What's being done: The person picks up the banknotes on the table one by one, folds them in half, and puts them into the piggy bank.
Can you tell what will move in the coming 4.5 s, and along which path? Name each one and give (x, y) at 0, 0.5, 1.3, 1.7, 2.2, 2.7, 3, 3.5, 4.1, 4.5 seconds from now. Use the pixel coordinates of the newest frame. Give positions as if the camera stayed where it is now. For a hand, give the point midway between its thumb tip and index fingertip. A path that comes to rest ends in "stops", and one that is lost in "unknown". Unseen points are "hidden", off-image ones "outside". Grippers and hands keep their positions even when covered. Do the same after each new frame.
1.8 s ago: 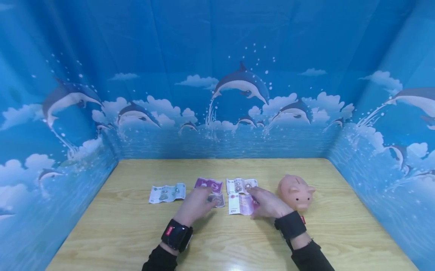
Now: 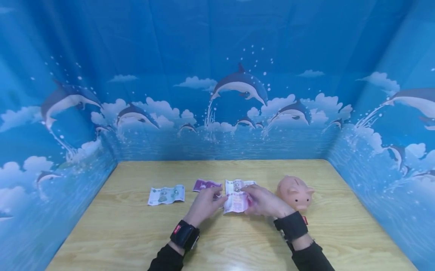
pink 100-yuan banknote: (239, 202) (237, 191) (228, 187) (226, 185) (224, 184) (225, 182) stops
left hand: (224, 193) (222, 188) (219, 184) (216, 183) (212, 181) (214, 180) (219, 180) (222, 182) (223, 182) (225, 182)
right hand: (242, 201) (236, 190) (229, 189) (230, 186) (239, 176) (235, 183) (236, 181) (231, 183) (228, 183) (228, 183)

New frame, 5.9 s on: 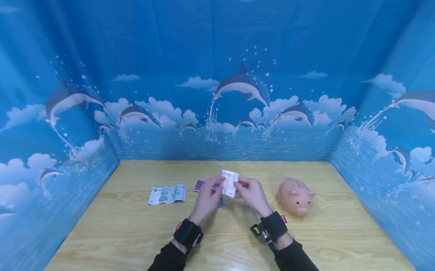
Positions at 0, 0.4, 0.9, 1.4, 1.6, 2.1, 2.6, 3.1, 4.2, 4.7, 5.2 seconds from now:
left hand: (223, 182) (222, 181) (221, 180) (219, 177) (219, 178) (223, 181) (227, 181) (228, 181) (230, 185) stops

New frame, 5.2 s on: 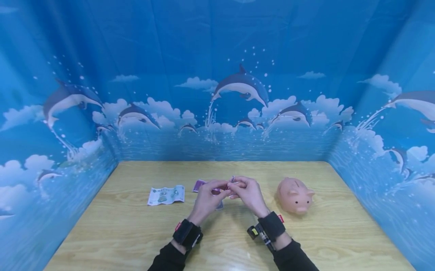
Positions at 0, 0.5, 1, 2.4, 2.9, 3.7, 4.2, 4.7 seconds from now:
pink 100-yuan banknote: (232, 181) (232, 183) (232, 183) (238, 180) (244, 181) (274, 176) (298, 174) (304, 175)
left hand: (230, 186) (228, 187) (228, 188) (233, 190) (240, 191) (252, 194) (261, 192) (273, 194)
right hand: (227, 183) (228, 187) (228, 186) (231, 185) (237, 187) (269, 181) (293, 178) (299, 180)

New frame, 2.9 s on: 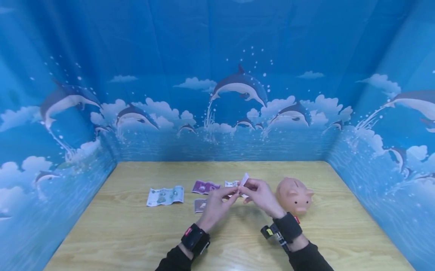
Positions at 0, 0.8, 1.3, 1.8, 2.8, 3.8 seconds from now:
pink 100-yuan banknote: (243, 181) (273, 176) (298, 174) (304, 175) (303, 175) (300, 175)
left hand: (239, 192) (251, 194) (260, 192) (272, 194) (292, 193) (300, 192)
right hand: (237, 187) (268, 181) (292, 179) (299, 180) (298, 179) (295, 181)

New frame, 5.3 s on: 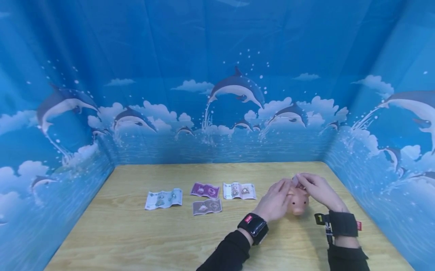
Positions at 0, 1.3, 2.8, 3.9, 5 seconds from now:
left hand: (290, 189) (291, 189) (291, 189) (292, 189) (276, 188)

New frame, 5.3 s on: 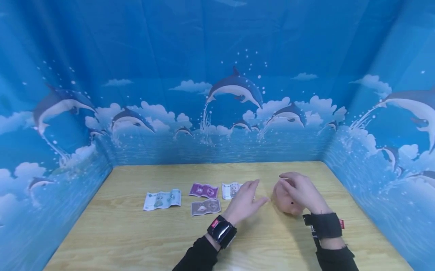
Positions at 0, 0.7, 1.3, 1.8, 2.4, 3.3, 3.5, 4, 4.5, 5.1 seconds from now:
pale brown 20-yuan banknote: (232, 190) (232, 190) (235, 189) (235, 188) (236, 188) (234, 179) stops
left hand: (262, 188) (238, 192) (234, 197) (236, 200) (238, 200) (234, 184) (231, 182) (229, 183) (228, 183) (233, 181)
right hand: (279, 179) (250, 189) (241, 192) (241, 189) (241, 191) (239, 177) (238, 175) (238, 173) (238, 175) (234, 178)

